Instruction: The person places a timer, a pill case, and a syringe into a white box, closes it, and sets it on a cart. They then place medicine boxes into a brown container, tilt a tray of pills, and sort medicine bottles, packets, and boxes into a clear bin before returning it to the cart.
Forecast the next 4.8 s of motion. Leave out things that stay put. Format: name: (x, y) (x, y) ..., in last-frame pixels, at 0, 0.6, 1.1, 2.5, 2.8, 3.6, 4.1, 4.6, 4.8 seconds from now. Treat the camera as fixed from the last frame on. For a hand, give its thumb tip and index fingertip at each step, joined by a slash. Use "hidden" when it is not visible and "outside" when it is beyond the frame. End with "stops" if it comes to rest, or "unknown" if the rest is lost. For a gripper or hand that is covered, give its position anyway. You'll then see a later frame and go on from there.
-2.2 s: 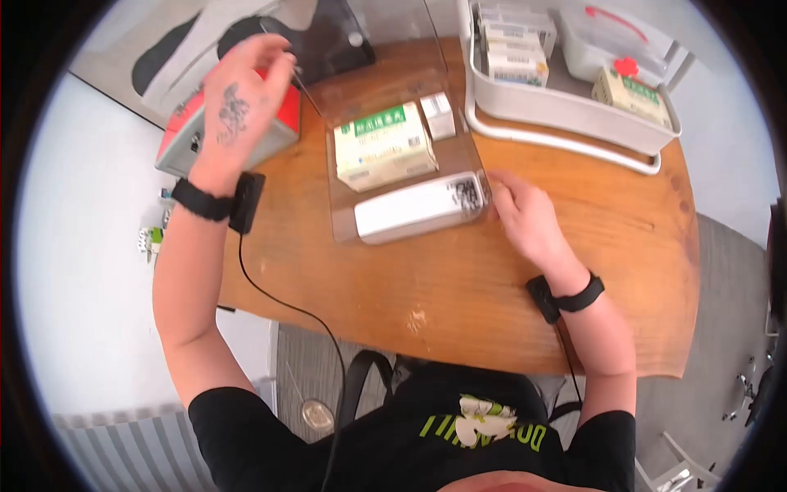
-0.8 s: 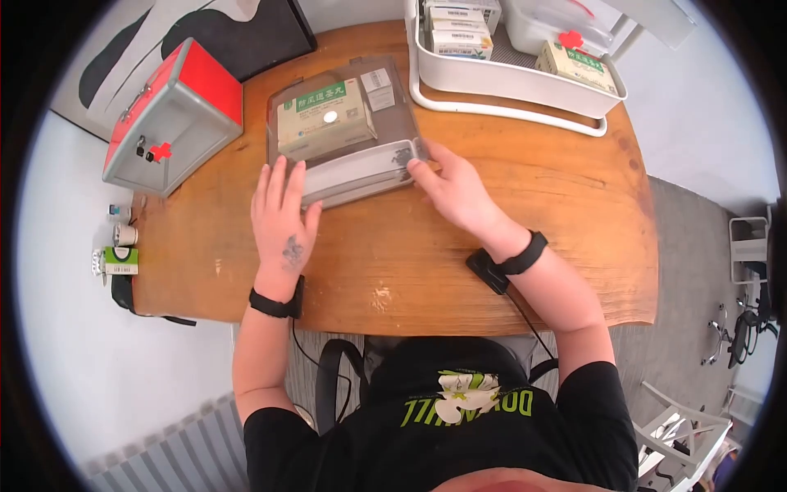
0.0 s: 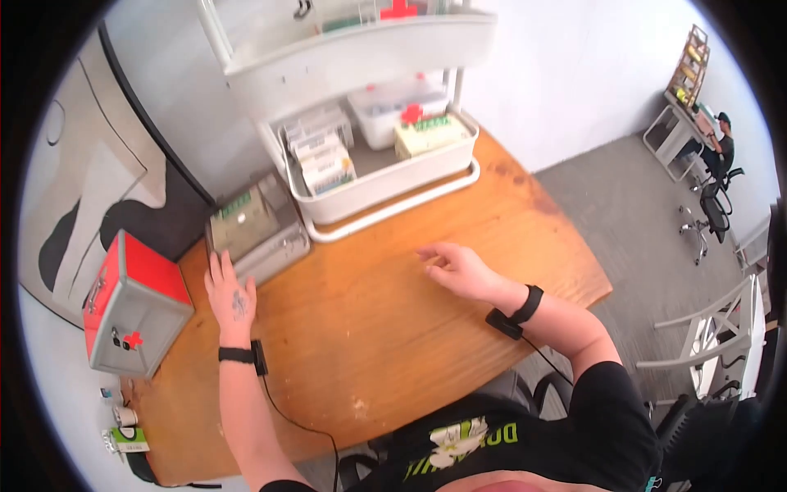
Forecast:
clear plastic bin with red cross: (369, 15) (369, 15) (368, 10) outside outside outside (455, 212) (365, 338) (363, 342)
left hand: (247, 281)/(225, 251) (354, 318)/(347, 300) (350, 324)/(348, 308) (354, 323)/(351, 307) (352, 321)/(350, 307) (349, 320)/(348, 307) (311, 339)/(308, 306) (259, 365)/(252, 329) (265, 362)/(255, 329)
right hand: (429, 268)/(421, 249) (496, 53)/(491, 49) outside outside outside unknown

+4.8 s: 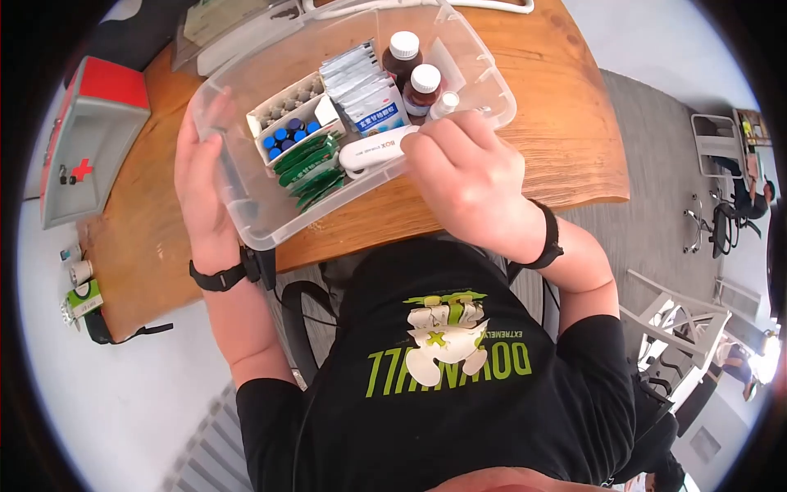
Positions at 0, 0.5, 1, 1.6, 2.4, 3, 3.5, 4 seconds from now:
clear plastic bin with red cross: (350, 121) (356, 134) (349, 126) (349, 113) (331, 125) (314, 130) stops
dark brown bottle with red and gray label: (401, 57) (401, 57) (392, 61) outside (490, 17) (477, 22) (472, 28) (479, 31)
amber bottle with blue and white label: (421, 92) (421, 92) (421, 92) (421, 92) (421, 92) (421, 92) (407, 96) outside
left hand: (209, 131)/(209, 93) (191, 118)/(221, 87) (186, 144)/(213, 93) (303, 236)/(263, 191) (272, 230)/(260, 224) (332, 107)/(349, 47) (391, 108)/(393, 84) outside
right hand: (425, 160)/(420, 151) (410, 41)/(426, 23) (418, 60)/(415, 43) outside (502, 1)/outside (476, 4)/outside (482, 42)/(485, 13) (480, 39)/(477, 15)

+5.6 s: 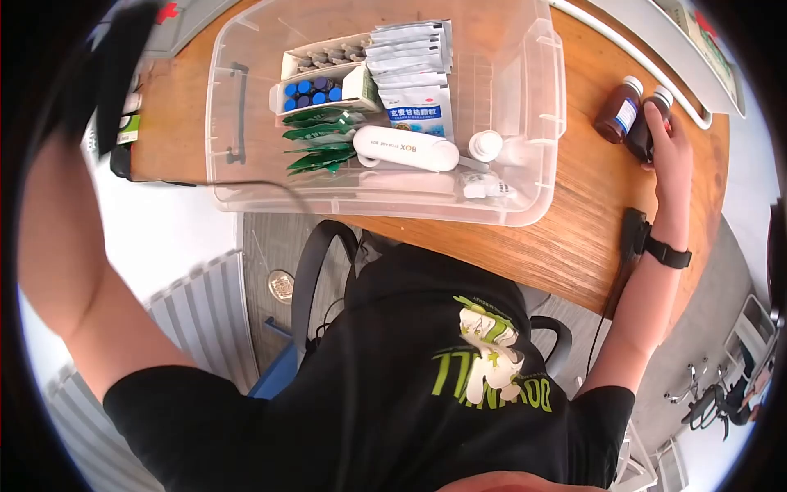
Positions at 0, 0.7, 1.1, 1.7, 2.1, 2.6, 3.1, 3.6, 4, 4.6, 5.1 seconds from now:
clear plastic bin with red cross: (384, 111) (384, 111) (376, 154) hidden hidden hidden (380, 107) (398, 146) (401, 142) (390, 106) (392, 107)
dark brown bottle with red and gray label: (648, 125) hidden hidden (646, 110) (643, 105) (662, 120) (686, 119) stops
small white spray bottle: (484, 148) (484, 148) (484, 148) (484, 148) (484, 148) (484, 148) (484, 148) (484, 148) (425, 97) (605, 103) (605, 80)
left hand: outside (180, 172)/(177, 125) (156, 117)/(191, 79) unknown
right hand: (644, 99)/(650, 108) (587, 100)/(604, 62) (585, 69)/(609, 45) (642, 103)/(660, 96) (646, 106)/(663, 99) (653, 127)/(681, 123) (691, 161)/(705, 154) (446, 121)/(398, 82) (428, 77)/(389, 54) (633, 72)/(636, 82) (619, 47)/(627, 53)

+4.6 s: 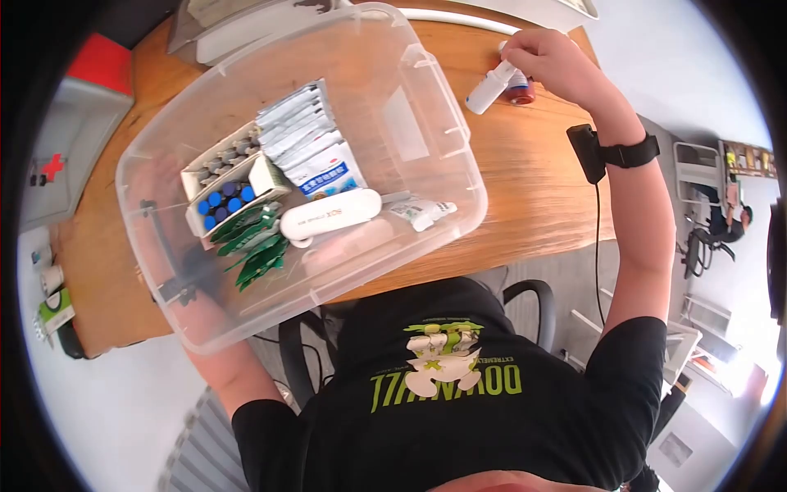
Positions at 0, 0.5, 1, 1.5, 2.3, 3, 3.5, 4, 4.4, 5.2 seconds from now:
clear plastic bin with red cross: (301, 178) (303, 179) (309, 195) (302, 195) (294, 182) (291, 177) (300, 179) (294, 190) (286, 195) (283, 200)
small white spray bottle: (492, 86) (479, 65) (489, 68) stops
large bunch of blue and white sachets: (312, 154) (312, 154) (312, 154) (316, 165) (288, 159) (464, 41) (462, 71) stops
small bunch of blue and white sachets: (290, 105) (290, 105) (290, 105) (290, 105) (290, 105) (290, 105) (290, 105) (290, 105) (299, 123) (327, 55)
left hand: (146, 164)/(162, 155) (156, 159)/(165, 152) (156, 165)/(166, 149) (155, 167)/(167, 156) (160, 163)/(168, 155) (165, 165)/(170, 150) (178, 180)/(170, 155) (158, 171)/(164, 151) stops
right hand: (511, 52)/(514, 58) (486, 32)/(491, 33) (453, 39)/(428, 8) (350, 162)/(310, 153) (334, 126)/(336, 112) (484, 41)/(486, 48) (494, 40)/(491, 22) (384, 112)/(326, 94) (346, 159)/(299, 136) (399, 17)/(390, 7)

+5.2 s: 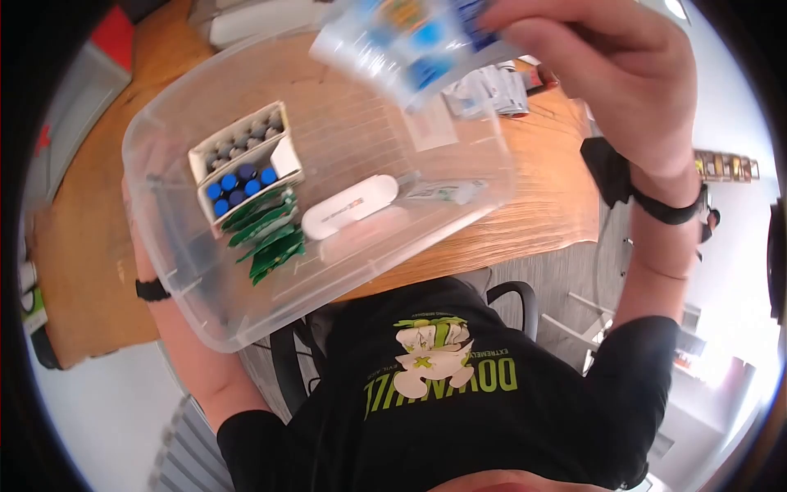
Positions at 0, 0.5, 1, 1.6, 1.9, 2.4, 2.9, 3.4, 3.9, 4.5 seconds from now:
clear plastic bin with red cross: (314, 184) (342, 154) (355, 163) stops
small bunch of blue and white sachets: (406, 47) (501, 87) (490, 138) stops
pair of white and gray oblong cases: (350, 207) (350, 207) (350, 207) (350, 207) (346, 208) (348, 207) outside (605, 165) (548, 124) (543, 125)
left hand: (162, 148)/(166, 133) (163, 141)/(167, 132) (68, 248)/(68, 229) (396, 178)/(400, 143) (368, 192)/(367, 173) (369, 208)/(364, 182) unknown
right hand: (509, 37)/(494, 25) (538, 100)/(529, 97) (516, 135)/(513, 114) (569, 118)/(572, 105) (568, 120)/(572, 108) (571, 120)/(575, 109) (595, 139)/(599, 126) (612, 169)/(602, 133) (554, 115)/(549, 108) (571, 121)/(564, 115)

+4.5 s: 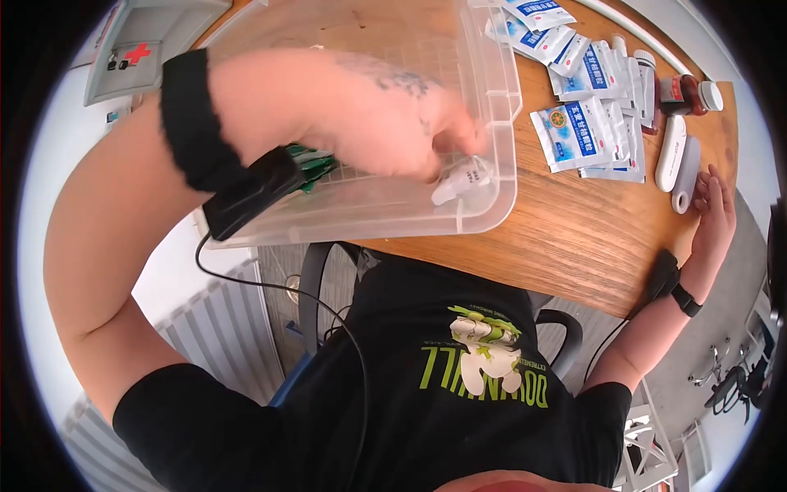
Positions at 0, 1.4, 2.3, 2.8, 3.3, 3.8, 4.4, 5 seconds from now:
white and green ointment tube: (462, 180) (661, 177) (643, 194) stops
green and white box of blue-capped vials: (296, 115) (296, 115) (299, 112) (307, 104) (316, 114) (328, 106) (340, 108) (323, 54)
left hand: (425, 164)/(458, 145) (709, 167)/(689, 141) (253, 144)/(267, 107) (285, 125)/(275, 118) (294, 124)/(282, 116) (323, 114)/(312, 86) (328, 127)/(332, 89) (267, 85)/(268, 30)
right hand: (714, 179)/(709, 166) (714, 181)/(708, 171) (714, 181)/(715, 172) (716, 182)/(716, 171) (713, 179)/(714, 168) (711, 179)/(712, 168) (711, 181)/(711, 168) (748, 220)/(751, 208)

